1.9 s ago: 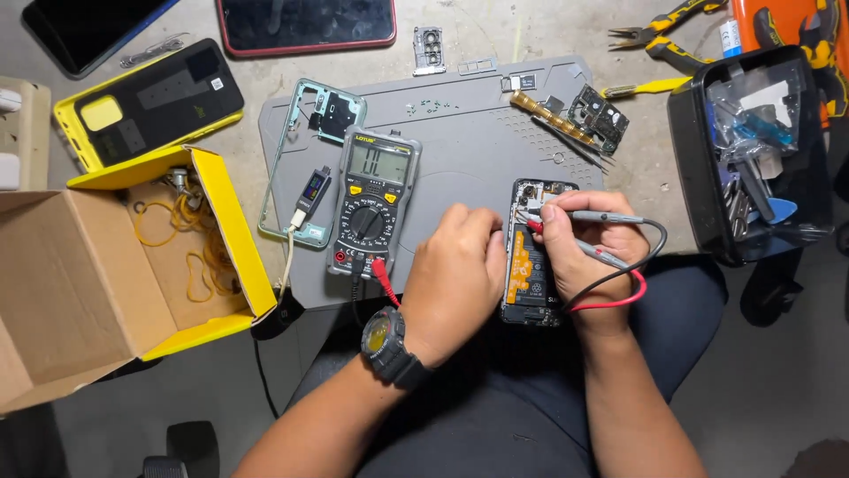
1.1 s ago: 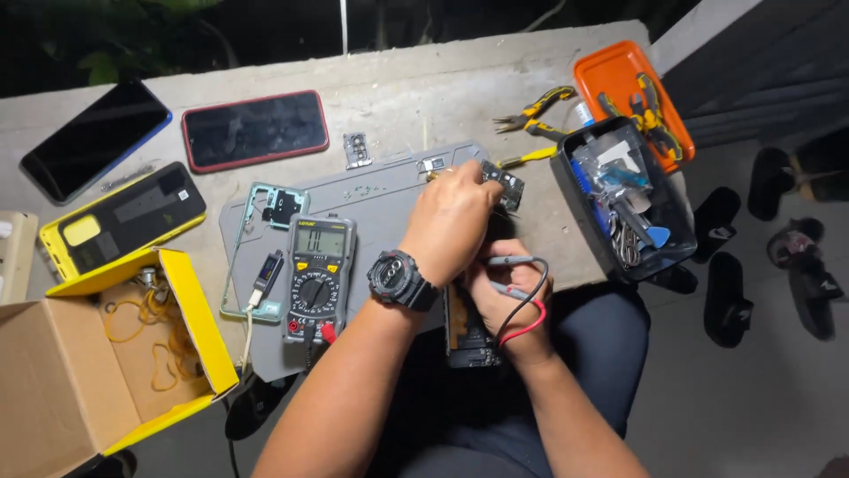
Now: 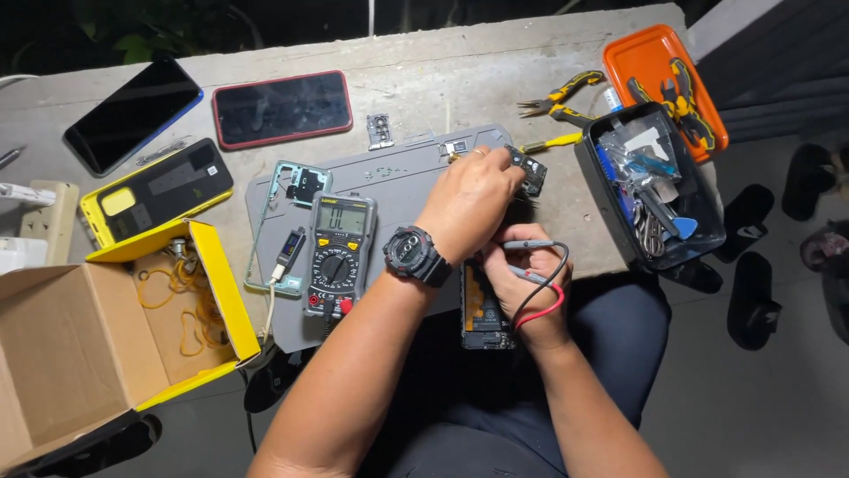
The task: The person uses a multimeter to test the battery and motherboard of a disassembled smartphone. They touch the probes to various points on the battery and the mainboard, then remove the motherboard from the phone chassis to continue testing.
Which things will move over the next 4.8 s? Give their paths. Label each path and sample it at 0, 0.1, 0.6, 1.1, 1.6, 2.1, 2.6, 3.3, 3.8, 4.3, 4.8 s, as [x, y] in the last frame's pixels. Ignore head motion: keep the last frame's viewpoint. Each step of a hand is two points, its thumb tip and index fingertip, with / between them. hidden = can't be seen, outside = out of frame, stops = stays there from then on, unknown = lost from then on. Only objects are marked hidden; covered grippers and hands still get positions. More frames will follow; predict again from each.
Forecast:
metal tweezers: hidden hidden [458, 262] [440, 266] [437, 264] [438, 263] [439, 264] [442, 268] [444, 268] [439, 280] [441, 280]
left hand: [509, 184]/[508, 189] [505, 179]/[504, 185] [455, 271]/[460, 241] [427, 275]/[431, 261] [423, 272]/[426, 265] [426, 268]/[429, 262] [427, 269]/[430, 263] [427, 275]/[431, 270] [431, 278]/[431, 272] [422, 281]/[425, 283] [424, 283]/[427, 282]

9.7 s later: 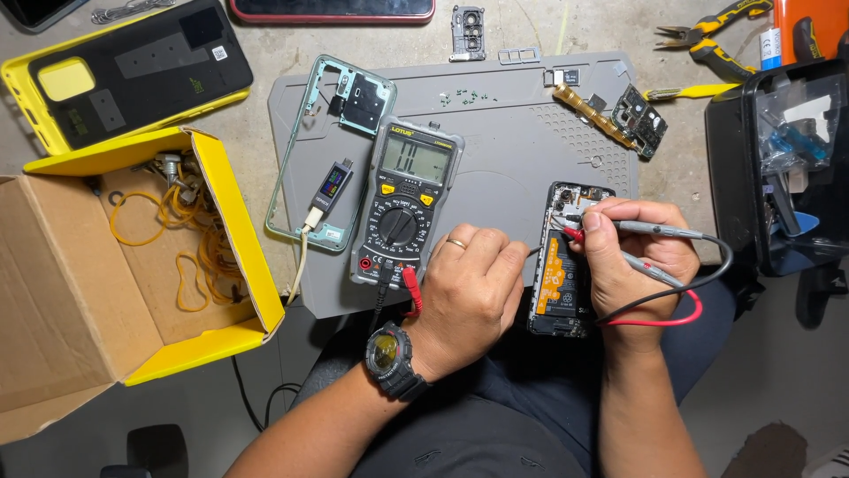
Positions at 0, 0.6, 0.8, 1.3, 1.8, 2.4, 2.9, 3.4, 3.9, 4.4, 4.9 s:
metal tweezers: [531, 252] [528, 229] [502, 206] [501, 213] [504, 211] stops
left hand: [513, 257]/[515, 257] [517, 243]/[522, 228] [501, 234]/[520, 231] [535, 249]/[532, 253] [540, 247]/[537, 247] stops

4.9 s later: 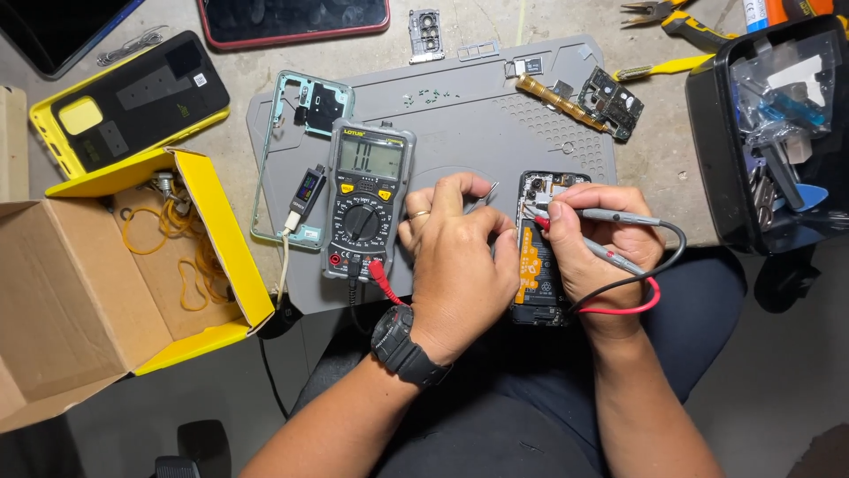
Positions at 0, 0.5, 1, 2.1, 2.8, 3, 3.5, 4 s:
metal tweezers: [475, 206] [476, 207] [477, 209] [468, 226] stops
left hand: [507, 233]/[509, 241] [504, 234]/[509, 244] [501, 235]/[507, 244] [494, 246]/[519, 237] [501, 251]/[526, 239] [502, 253]/[524, 237] [501, 252]/[526, 240] [500, 252]/[519, 237]

